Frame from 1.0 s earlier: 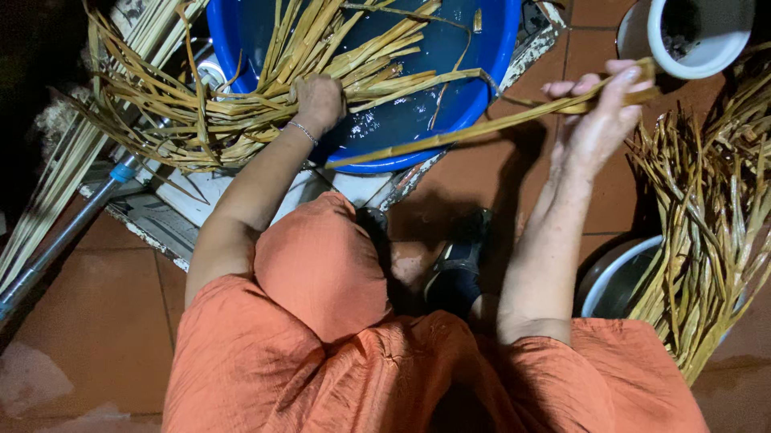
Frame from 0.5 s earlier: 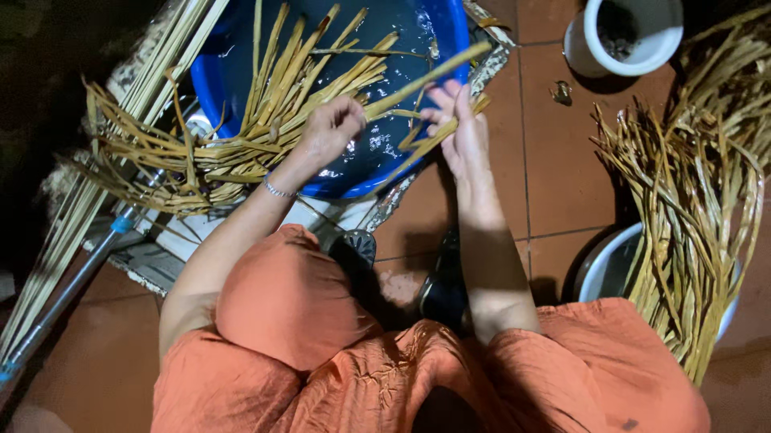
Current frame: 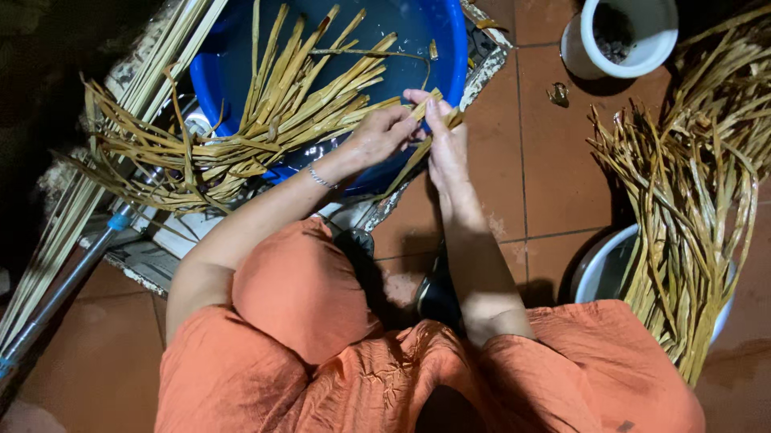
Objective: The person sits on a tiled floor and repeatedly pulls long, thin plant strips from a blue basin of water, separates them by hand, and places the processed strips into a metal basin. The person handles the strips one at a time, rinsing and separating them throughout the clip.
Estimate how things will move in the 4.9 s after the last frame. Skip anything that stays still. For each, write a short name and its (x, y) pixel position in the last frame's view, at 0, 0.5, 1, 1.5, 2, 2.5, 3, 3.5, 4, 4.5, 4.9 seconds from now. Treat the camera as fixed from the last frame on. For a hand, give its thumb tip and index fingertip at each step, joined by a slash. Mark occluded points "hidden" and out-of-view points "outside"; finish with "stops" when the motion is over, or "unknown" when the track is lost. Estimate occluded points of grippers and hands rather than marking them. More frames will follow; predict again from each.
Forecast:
small bunch of tan plant strips: (424, 135) (429, 119) (437, 125) (485, 126) (480, 101) (407, 129) (410, 138) (411, 121) (409, 111) (411, 119) (420, 125)
left hand: (414, 120)/(413, 131) (411, 128)/(412, 147) (407, 148)/(405, 166) (397, 166)/(399, 175) (330, 147)/(333, 139) (332, 109)/(336, 101) (366, 109)/(376, 104) (388, 127)/(388, 126) (389, 117)/(395, 124) (402, 119)/(406, 128) (414, 109)/(410, 123)
right hand: (432, 100)/(420, 99) (450, 90)/(438, 93) (494, 80)/(491, 78) (561, 82)/(563, 85) (566, 62)/(559, 68) (442, 102)/(436, 104) (434, 95)/(415, 94) (409, 102)/(405, 89) (407, 104)/(399, 92) (419, 96)/(407, 84) (430, 92)/(413, 96)

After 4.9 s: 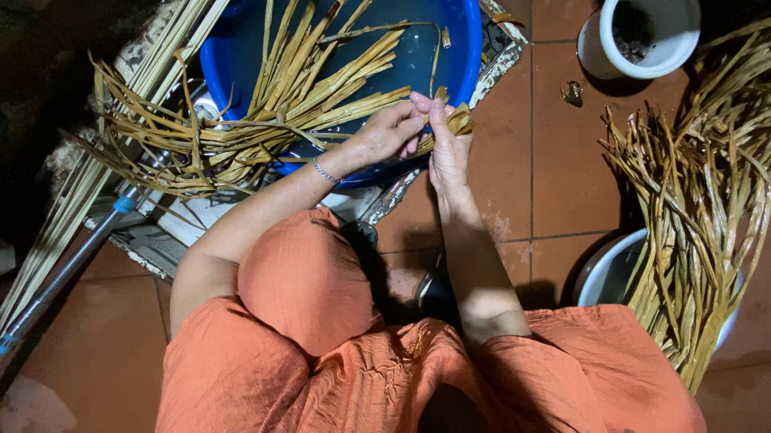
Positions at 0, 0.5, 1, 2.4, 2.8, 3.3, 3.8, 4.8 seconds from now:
small bunch of tan plant strips: (428, 136) (455, 124) (455, 117) (545, 121) (515, 97) (369, 136) (382, 143) (436, 138)
left hand: (422, 119)/(418, 133) (442, 133)/(439, 144) (435, 137)/(431, 139) (419, 163)/(412, 164) (358, 144)/(355, 141) (337, 81)/(342, 62) (338, 52)/(342, 38) (453, 52)/(455, 57)
right hand: (440, 103)/(421, 106) (511, 82)/(498, 94) (527, 75)/(512, 76) (678, 105)/(673, 98) (648, 73)/(624, 64) (385, 121)/(378, 123) (409, 118)/(403, 119) (460, 81)/(471, 77)

